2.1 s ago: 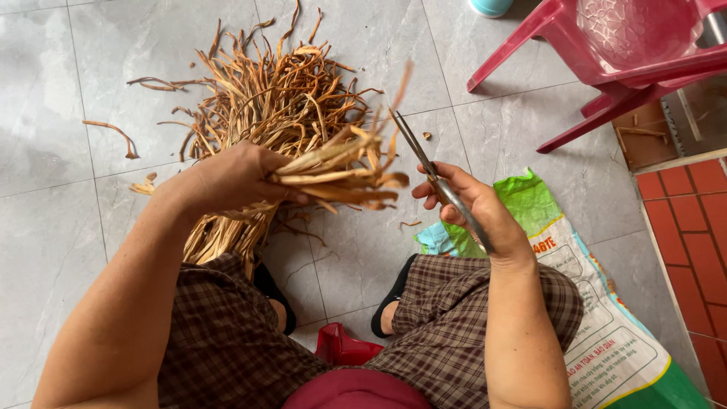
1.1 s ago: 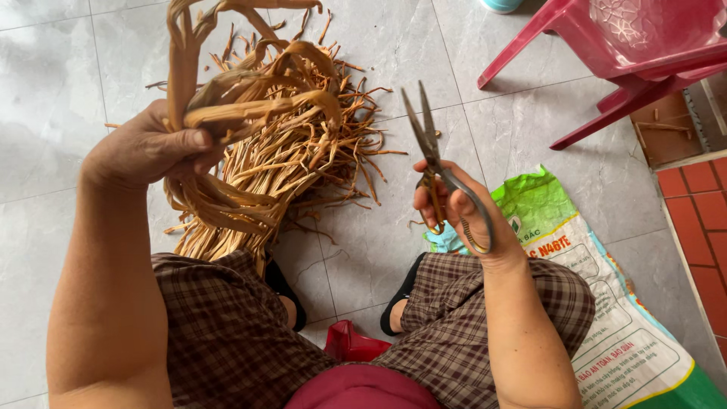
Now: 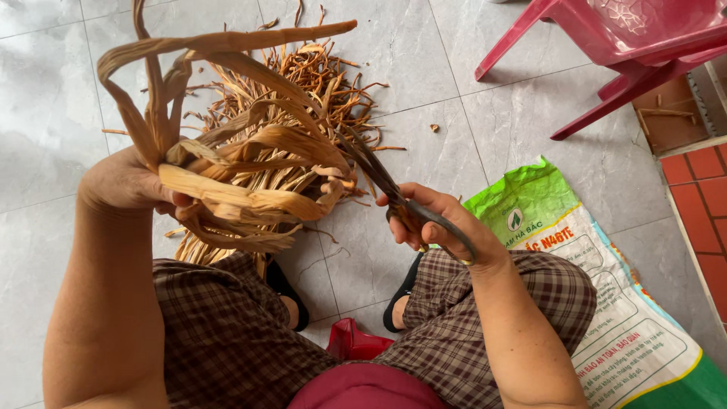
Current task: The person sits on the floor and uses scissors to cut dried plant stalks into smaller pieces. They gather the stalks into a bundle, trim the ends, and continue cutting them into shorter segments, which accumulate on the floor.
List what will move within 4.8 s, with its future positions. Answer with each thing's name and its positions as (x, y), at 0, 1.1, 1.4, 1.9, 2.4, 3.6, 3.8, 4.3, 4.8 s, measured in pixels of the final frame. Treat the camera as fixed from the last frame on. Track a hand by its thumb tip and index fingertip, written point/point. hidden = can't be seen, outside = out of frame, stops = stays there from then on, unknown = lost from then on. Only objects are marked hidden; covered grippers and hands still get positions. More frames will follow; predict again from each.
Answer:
metal scissors: (398, 201) (391, 195) (370, 199) (411, 166) (428, 155) (367, 192) (382, 186) (389, 186) (388, 184)
bundle of dried stalks: (187, 176) (179, 176) (197, 190) (196, 162) (180, 118) (239, 132) (243, 131) (246, 134) (252, 141)
left hand: (180, 193)/(196, 189) (170, 202)/(188, 194) (181, 212)/(205, 213) (187, 177)/(223, 164) (173, 104)/(216, 101) (248, 138)/(288, 138) (253, 132)/(275, 142) (259, 138)/(277, 146) (268, 146)/(284, 153)
right hand: (433, 232)/(379, 203) (426, 219)/(374, 200) (412, 211)/(359, 210) (427, 179)/(391, 171) (444, 169)/(409, 155) (397, 197)/(345, 199) (414, 188)/(362, 194) (430, 184)/(369, 192) (432, 182)/(369, 191)

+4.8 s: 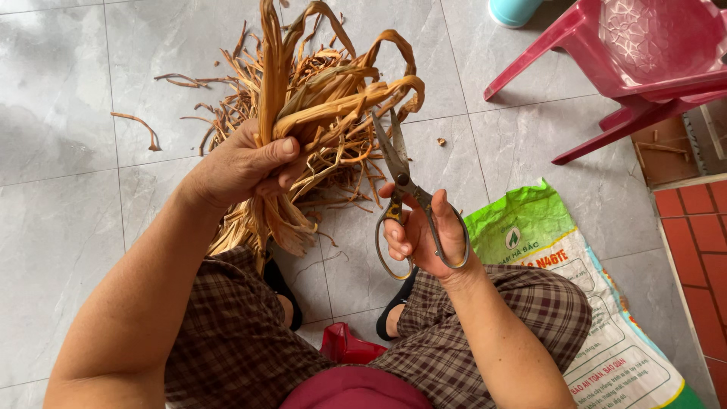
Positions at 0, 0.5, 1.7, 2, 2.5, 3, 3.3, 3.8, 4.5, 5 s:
metal scissors: (404, 189) (420, 175) (406, 178) (388, 195) (383, 181) (394, 184) (383, 186) (390, 185) (446, 167) (439, 170)
bundle of dried stalks: (279, 134) (273, 132) (266, 122) (258, 114) (272, 126) (258, 108) (262, 100) (286, 127) (286, 160) (284, 149)
left hand: (294, 140)/(308, 149) (285, 136)/(299, 144) (277, 125)/(298, 131) (265, 111)/(280, 131) (275, 127)/(306, 134) (253, 99)/(305, 105) (255, 86)/(309, 88) (295, 123)/(331, 132) (296, 178)/(279, 201) (291, 167)/(297, 182)
right hand: (448, 191)/(384, 194) (449, 185)/(399, 181) (428, 181)/(391, 184) (404, 191)/(372, 198) (402, 180)/(369, 185) (402, 187)/(378, 186) (375, 204)/(367, 186) (402, 203)/(371, 186) (415, 193)/(432, 162) (415, 193)/(423, 171)

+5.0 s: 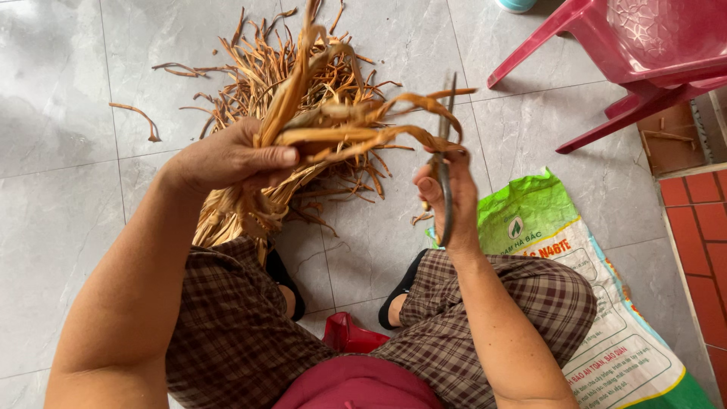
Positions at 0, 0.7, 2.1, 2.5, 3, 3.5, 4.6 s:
metal scissors: (443, 159) (382, 188) (509, 131) (401, 146) (406, 160) (402, 148) (440, 143)
bundle of dried stalks: (284, 136) (344, 92) (354, 127) (347, 125) (340, 123) (349, 130) (326, 114)
left hand: (292, 155)/(298, 171) (361, 84)/(371, 101) (367, 95)/(377, 93) (370, 100)/(370, 99) (346, 83)/(359, 89) (360, 99)/(376, 102) (298, 61)/(322, 63)
right hand: (419, 182)/(427, 160) (339, 213)/(381, 135) (485, 127)/(501, 114) (365, 182)/(397, 131) (388, 191)/(403, 144) (394, 176)/(407, 135) (384, 199)/(426, 129)

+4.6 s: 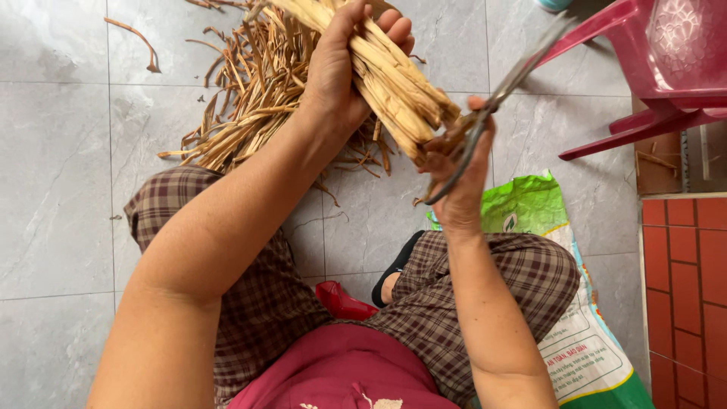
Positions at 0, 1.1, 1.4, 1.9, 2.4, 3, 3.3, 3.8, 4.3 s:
metal scissors: (486, 111) (520, 87) (549, 99) (471, 140) (471, 145) (467, 147) (467, 151) (465, 150) (521, 124)
bundle of dried stalks: (375, 62) (440, 157) (389, 126) (375, 108) (373, 118) (374, 122) stops
left hand: (355, 0)/(375, 10) (460, 197)/(468, 111) (432, 144)/(418, 135) (403, 100)/(390, 100) (404, 113)/(394, 77) (404, 129)/(423, 71) (402, 135)/(421, 77) (403, 127)/(411, 92) (402, 124)/(404, 103)
right hand: (423, 158)/(469, 97) (462, 160)/(473, 105) (522, 121)/(526, 99) (441, 190)/(461, 132) (443, 183)/(466, 131) (441, 186)/(462, 137) (441, 182)/(459, 139) (438, 186)/(458, 141) (494, 148)/(494, 132)

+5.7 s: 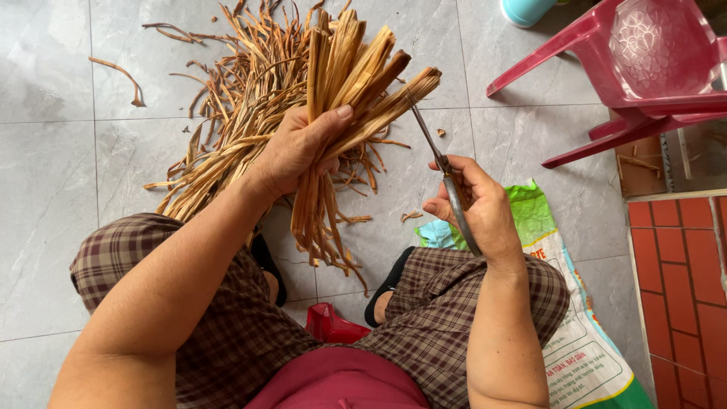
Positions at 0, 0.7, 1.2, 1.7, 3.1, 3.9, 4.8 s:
metal scissors: (446, 173) (447, 170) (447, 173) (435, 176) (443, 168) (463, 143) (601, 133)
bundle of dried stalks: (329, 131) (332, 135) (328, 136) (327, 133) (331, 147) (353, 163) (485, 203)
left hand: (344, 109)/(355, 132) (348, 114)/(353, 133) (360, 130)/(358, 117) (347, 116)/(351, 128) (358, 144)/(353, 156) (378, 189)/(377, 161) (406, 224)/(406, 203)
right hand: (419, 209)/(434, 167) (420, 199)/(437, 167) (421, 199)/(436, 175) (408, 201)/(427, 173) (413, 196)/(432, 170) (431, 175)/(438, 140) (538, 165)/(565, 127)

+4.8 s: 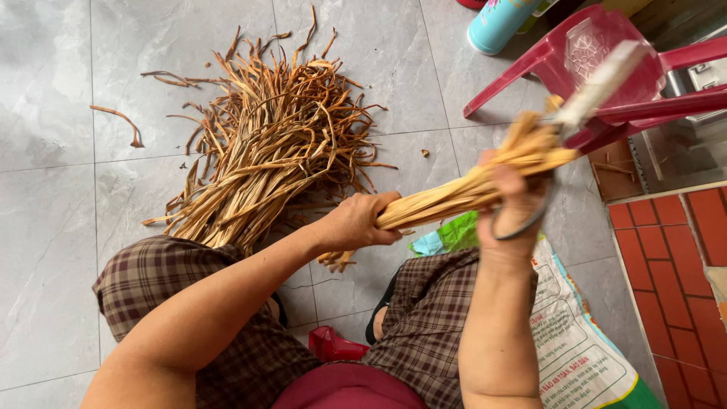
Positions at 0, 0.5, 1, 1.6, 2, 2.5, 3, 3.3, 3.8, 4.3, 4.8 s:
metal scissors: (554, 139) (538, 201) (530, 231) (461, 224) (429, 221) (472, 232) (535, 248) (502, 167) (359, 182) (363, 177) (383, 167)
bundle of dried stalks: (443, 199) (560, 226) (635, 244) (525, 249) (491, 255) stops
bundle of dried stalks: hidden hidden hidden hidden hidden (213, 191) (188, 153) (194, 162) (237, 179) (222, 166) (196, 118)
left hand: (394, 236)/(393, 216) (351, 181)/(350, 145) (328, 155)/(327, 139) (281, 145)/(277, 131) (194, 165)/(189, 155) (186, 216)/(179, 206) (180, 171)/(169, 176) (194, 115)/(197, 120) (256, 202)/(242, 187) (237, 171)/(231, 169) (135, 40)/(154, 56)

